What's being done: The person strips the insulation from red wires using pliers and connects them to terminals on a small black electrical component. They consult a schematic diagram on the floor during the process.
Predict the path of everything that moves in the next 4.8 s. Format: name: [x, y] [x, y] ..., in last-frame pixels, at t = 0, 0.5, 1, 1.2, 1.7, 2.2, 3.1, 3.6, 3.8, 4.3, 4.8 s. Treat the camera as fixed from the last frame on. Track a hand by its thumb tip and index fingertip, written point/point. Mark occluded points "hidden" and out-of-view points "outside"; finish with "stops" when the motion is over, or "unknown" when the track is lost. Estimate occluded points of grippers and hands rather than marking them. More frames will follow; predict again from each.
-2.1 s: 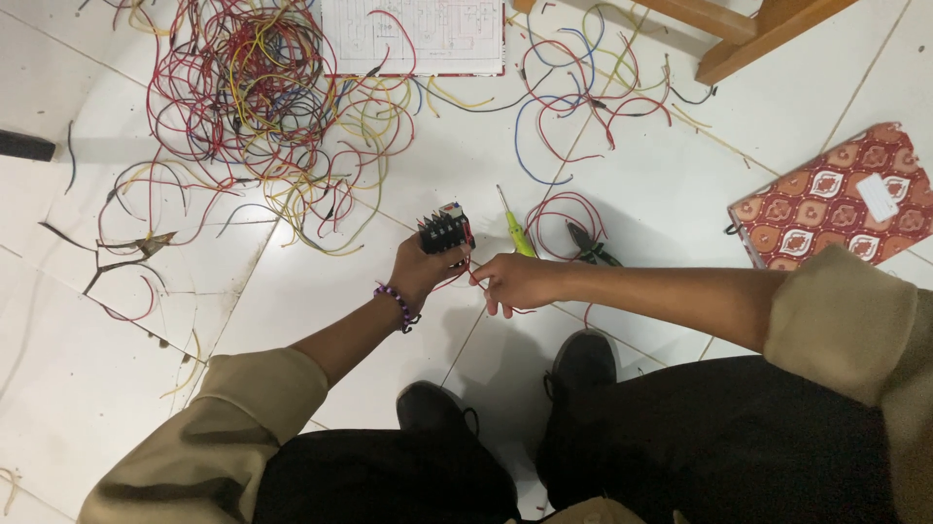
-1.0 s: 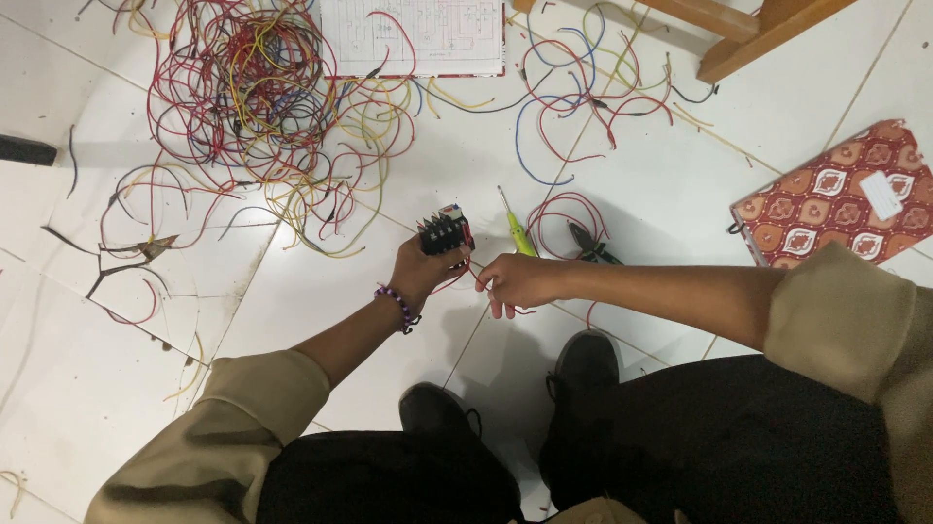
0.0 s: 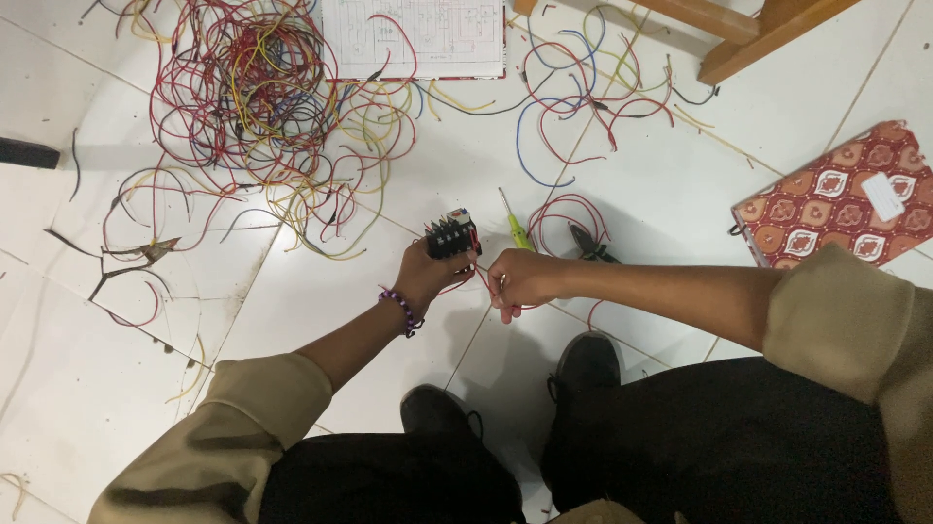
black relay with screw terminals: [452, 236] [452, 235] [454, 236] [453, 235] [453, 236] [440, 238] [399, 251] [421, 237] [432, 246] [464, 326] [461, 272]
open notebook with schematic: [414, 38] [414, 38] [414, 38] [414, 38] [414, 38] [414, 38] [402, 8] outside [373, 18] [419, 143] [420, 143]
short red wire lead: [494, 294] [509, 306] [514, 310] [515, 312] [509, 307] [489, 315] [460, 303] [473, 293] [478, 306] [431, 386] [466, 337]
left hand: [484, 251]/[462, 247] [483, 252]/[462, 246] [484, 254]/[464, 249] [486, 254]/[466, 248] [481, 253]/[464, 247] [468, 255]/[451, 249] [421, 263]/[415, 256] [446, 248]/[441, 238] [455, 262]/[448, 250] [461, 350]/[456, 338] [466, 295]/[458, 270]
right hand: [496, 307]/[498, 306] [497, 307]/[499, 303] [501, 307]/[503, 301] [500, 308]/[506, 303] [500, 312]/[506, 302] [490, 248]/[504, 250] [476, 59]/[481, 57] outside [487, 20]/outside [530, 224]/[536, 218] [560, 217]/[528, 187]

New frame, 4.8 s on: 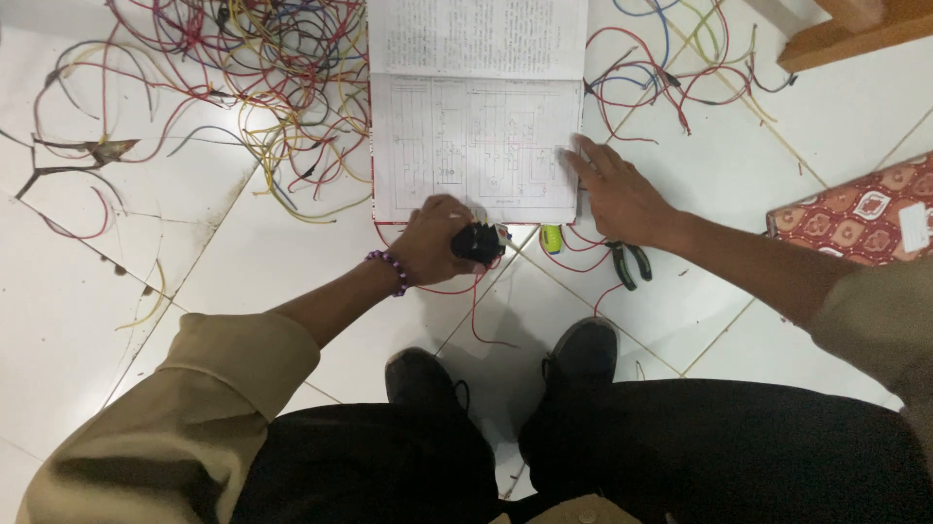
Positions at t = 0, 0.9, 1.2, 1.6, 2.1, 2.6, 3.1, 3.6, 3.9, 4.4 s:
black relay with screw terminals: [478, 243] [450, 216] stops
open notebook with schematic: [477, 87] [473, 135] stops
short red wire lead: [475, 317] [444, 291] stops
left hand: [481, 271]/[474, 239] [456, 241]/[446, 216] [455, 241]/[448, 200] [454, 241]/[448, 197] [454, 240]/[441, 203] [455, 240]/[441, 201] [455, 241]/[445, 200] stops
right hand: [596, 198]/[568, 156] [595, 146]/[591, 98] [589, 140]/[590, 99] [590, 139]/[589, 101] [591, 140]/[587, 100] [592, 141]/[588, 97] [598, 141]/[588, 87] [561, 214]/[520, 196] [555, 210]/[513, 182] [557, 207]/[513, 173]

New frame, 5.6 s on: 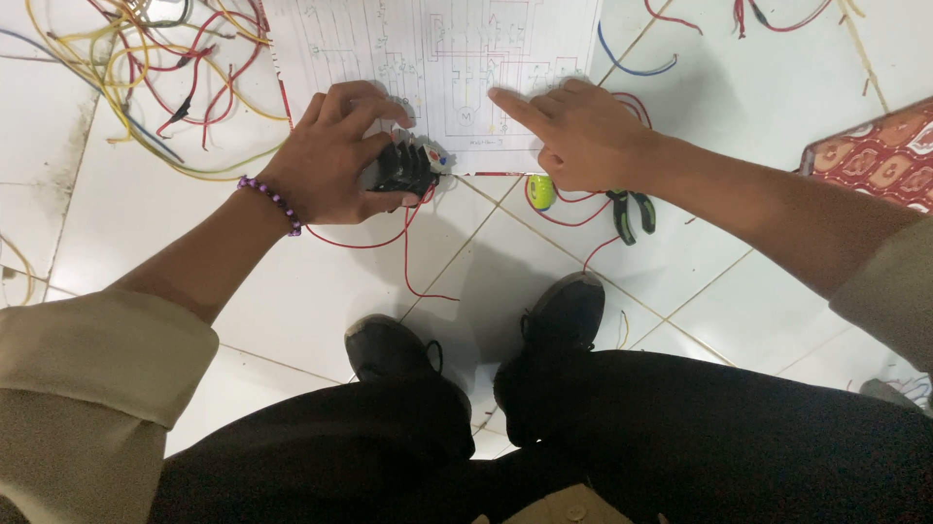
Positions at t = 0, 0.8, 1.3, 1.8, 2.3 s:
left hand: [415, 207]/[399, 139] [415, 205]/[398, 140] [417, 206]/[396, 140] [416, 207]/[392, 145] [417, 209]/[377, 181]
right hand: [552, 145]/[497, 97] [553, 134]/[509, 89] [582, 111]/[545, 58] [595, 105]/[561, 57] [619, 136]/[575, 67]

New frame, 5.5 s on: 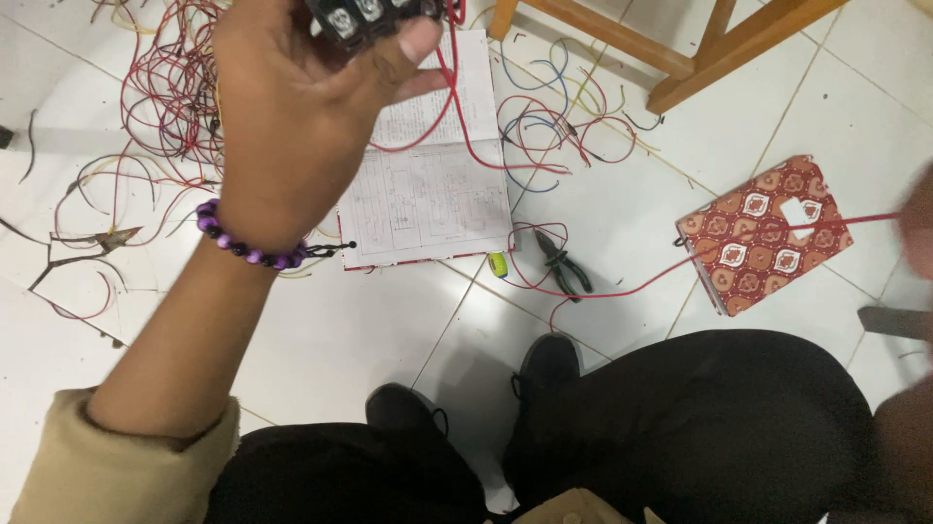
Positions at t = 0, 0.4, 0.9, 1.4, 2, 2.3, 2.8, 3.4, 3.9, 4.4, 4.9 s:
black relay with screw terminals: hidden [323, 91] [354, 101] [340, 100] [384, 127] [406, 133] [354, 173] [384, 230] [372, 247] stops
long red wire: [685, 263] [603, 246] [587, 229] [605, 227] [577, 233] [574, 238] [579, 192] [622, 240] [566, 252] [516, 175] [484, 151]
short red wire lead: [469, 146] [438, 219] [439, 211] [415, 219] [451, 231] [467, 238] [402, 241] [409, 295] [421, 303] stops
left hand: [432, 28]/outside [436, 83]/[409, 44] [461, 109]/[439, 64] [435, 93]/[405, 41] [469, 128]/[449, 85] [477, 139]/[456, 102] [381, 176]/[367, 167] [396, 243]/[381, 234] [377, 217]/[382, 213] [485, 176]/[501, 185] [470, 151]/[471, 163]
right hand: outside/[876, 197] [660, 154]/[642, 141] [645, 156]/[621, 154] [661, 132]/[649, 137] [608, 189]/[604, 176] [586, 201]/[585, 194] [777, 83]/[767, 74] [751, 148]/[741, 142] [573, 222]/[568, 215] [565, 186]/[556, 187] [560, 281]/[565, 274]

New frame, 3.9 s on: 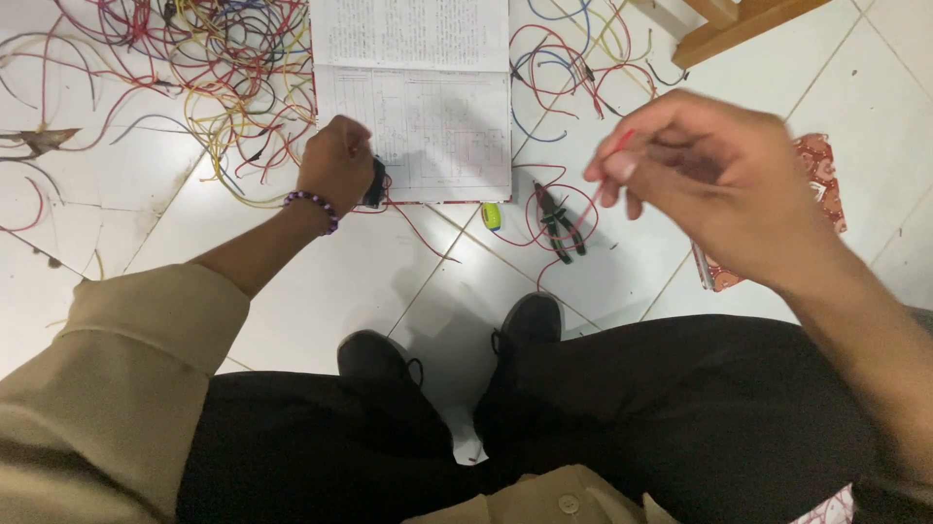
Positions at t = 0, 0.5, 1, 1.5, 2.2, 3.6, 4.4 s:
black and green pliers: [555, 221] [555, 221] [559, 214] [775, 122] [725, 240] [730, 250] [731, 251]
long red wire: [590, 204] [537, 107] [517, 62] [592, 26] [648, 124] [658, 137] [655, 138]
left hand: [363, 145]/[369, 141] [505, 102]/[520, 117] [501, 59]/[497, 78] [561, 36]/[571, 46] [588, 149]/[621, 112] [577, 160]/[632, 134] [579, 160]/[632, 132]
right hand: [609, 168]/[604, 159] [588, 129]/[576, 130] [553, 238]/[558, 231] [768, 151]/[740, 160] [698, 265]/[711, 267] [702, 271]/[746, 294] [703, 274]/[746, 294]

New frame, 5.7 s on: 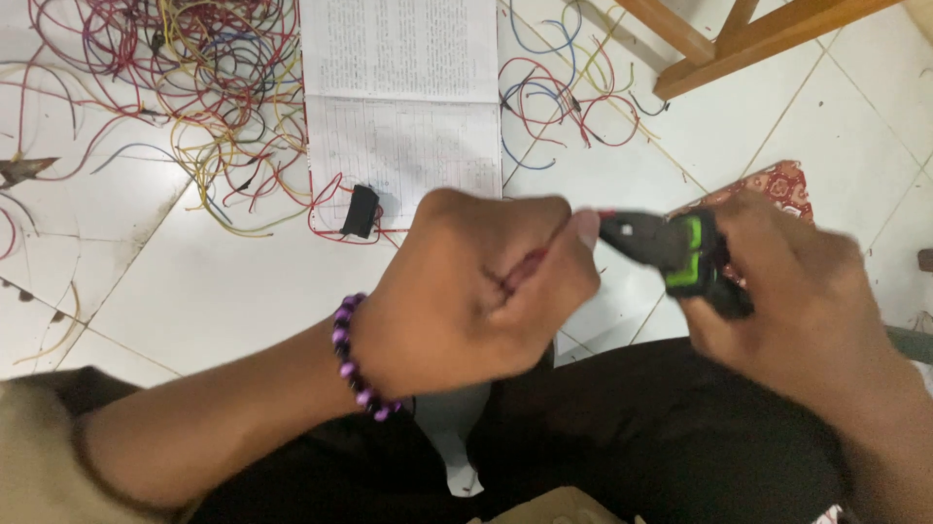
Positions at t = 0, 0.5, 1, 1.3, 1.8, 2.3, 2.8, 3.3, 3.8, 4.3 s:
black and green pliers: [682, 253] [653, 206] [880, 145] [722, 200] [693, 172] [705, 172] [664, 229] stops
long red wire: [598, 215] [578, 210] [519, 257] [548, 219] [594, 235] [594, 226] [578, 168] [583, 178] stops
left hand: [596, 221]/[506, 281] [563, 226]/[472, 297] [475, 275]/[482, 304] [522, 238]/[552, 217] [566, 257]/[591, 230] [579, 238]/[580, 237] [553, 189]/[554, 188] [556, 197]/[559, 187] stops
right hand: [679, 266]/[697, 234] [701, 148]/[727, 154] [805, 154]/[774, 174] [654, 257]/[619, 228] [612, 241]/[601, 238] [629, 219]/[607, 225] [655, 252]/[629, 198] [677, 263]/[640, 188] [668, 259]/[641, 194] [678, 266]/[649, 199]

